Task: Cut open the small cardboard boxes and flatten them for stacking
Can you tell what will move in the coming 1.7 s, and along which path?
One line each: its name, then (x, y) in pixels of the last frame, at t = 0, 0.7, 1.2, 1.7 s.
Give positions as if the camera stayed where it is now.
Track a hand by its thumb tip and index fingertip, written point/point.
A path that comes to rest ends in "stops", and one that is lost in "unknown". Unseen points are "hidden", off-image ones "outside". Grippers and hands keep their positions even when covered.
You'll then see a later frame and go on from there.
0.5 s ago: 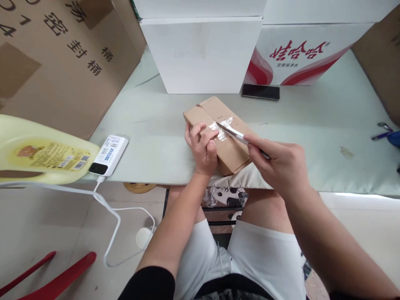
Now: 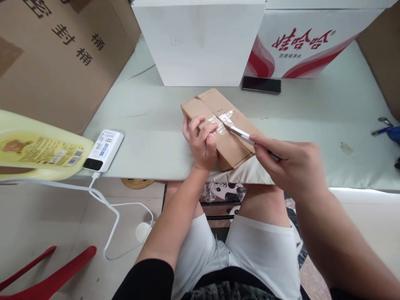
small brown cardboard box: (222, 129) (208, 136) (192, 147) (200, 147)
white utility knife: (247, 137) (281, 142) (272, 149) (272, 149)
left hand: (208, 136)/(218, 129) (191, 140)/(193, 133) (151, 166)/(166, 159) (178, 171)/(177, 163)
right hand: (258, 148)/(248, 143) (287, 165)/(282, 151) (250, 167)/(245, 157) (235, 168)/(229, 149)

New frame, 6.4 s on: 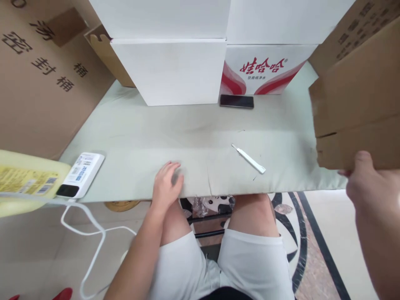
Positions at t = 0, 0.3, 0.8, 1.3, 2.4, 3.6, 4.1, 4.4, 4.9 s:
small brown cardboard box: (359, 108) (351, 58) (317, 64) stops
small brown cardboard box: (109, 57) (109, 57) (109, 57) (109, 57) (109, 64) (197, 128) (201, 133) (206, 134) (199, 145)
left hand: (181, 174)/(181, 166) (184, 175)/(184, 169) (185, 175)/(184, 169) (146, 135)/(150, 133) (102, 59)/(111, 66) (180, 114)/(183, 108) (180, 102)/(183, 85) (180, 107)/(179, 93) (188, 122)/(197, 119)
right hand: (349, 147)/(362, 147) (326, 97)/(333, 96) (241, 128)/(240, 117) (192, 156)/(190, 149) (191, 156)/(189, 150) (199, 171)/(201, 168) (214, 163)/(211, 156) (224, 154)/(235, 137) (219, 172)/(212, 154)

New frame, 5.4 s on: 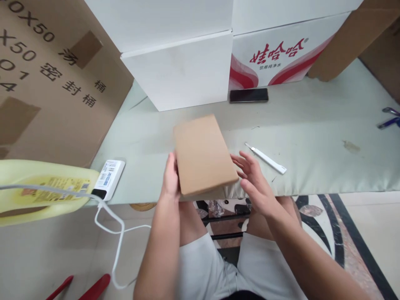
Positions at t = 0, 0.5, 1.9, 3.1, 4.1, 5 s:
small brown cardboard box: (204, 155) (215, 148) (222, 151) (219, 149) (221, 150) hidden
white utility knife: (266, 159) (266, 159) (284, 154) (222, 155) (260, 189) (267, 163)
left hand: (172, 150)/(185, 148) (204, 169)/(203, 160) (205, 112)/(198, 127) (209, 113)/(201, 126) (209, 111)/(201, 125) unknown
right hand: (237, 178)/(234, 153) (233, 181)/(227, 167) (300, 163)/(289, 159) (232, 168)/(225, 156) (278, 214)/(256, 192) (247, 179)/(249, 153)

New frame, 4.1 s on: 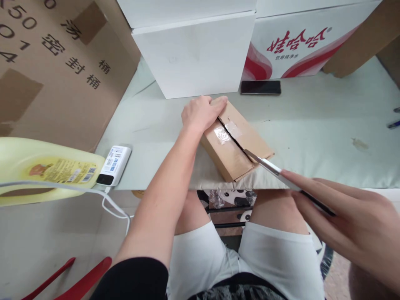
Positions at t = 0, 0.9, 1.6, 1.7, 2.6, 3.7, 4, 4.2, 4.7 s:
small brown cardboard box: (234, 140) hidden (247, 128) (244, 126) (236, 139) (220, 118) (218, 108) (224, 102) (219, 109)
white utility knife: (281, 176) (279, 155) stops
right hand: (298, 201)/(278, 178) (263, 168)/(267, 143) (274, 113)/(263, 118) (274, 117)/(258, 120) (280, 104)/(256, 117) (264, 121)/(271, 110) (252, 132)/(251, 127) (226, 149)/(227, 130) (225, 144)/(222, 130)

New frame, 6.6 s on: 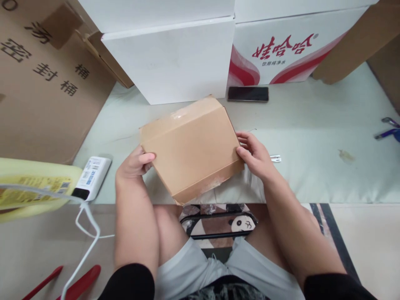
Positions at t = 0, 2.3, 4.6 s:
small brown cardboard box: (191, 150) (204, 180) outside
left hand: (155, 148)/(157, 134) (164, 148)/(183, 145) (184, 136)/(185, 135)
right hand: (234, 148)/(232, 135) (256, 145)/(252, 150) (353, 79)/(367, 73)

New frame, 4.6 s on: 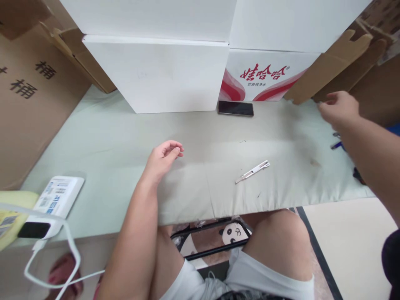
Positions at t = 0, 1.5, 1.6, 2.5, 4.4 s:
small brown cardboard box: (84, 60) (49, 83) (51, 111) (165, 170) (201, 131)
left hand: (181, 149)/(181, 148) (84, 150)/(84, 146) (15, 169)/(2, 168) unknown
right hand: (316, 103)/(324, 99) (72, 97)/(76, 98) (87, 123)/(97, 128) (204, 182)/(198, 182) (221, 174)/(210, 158)

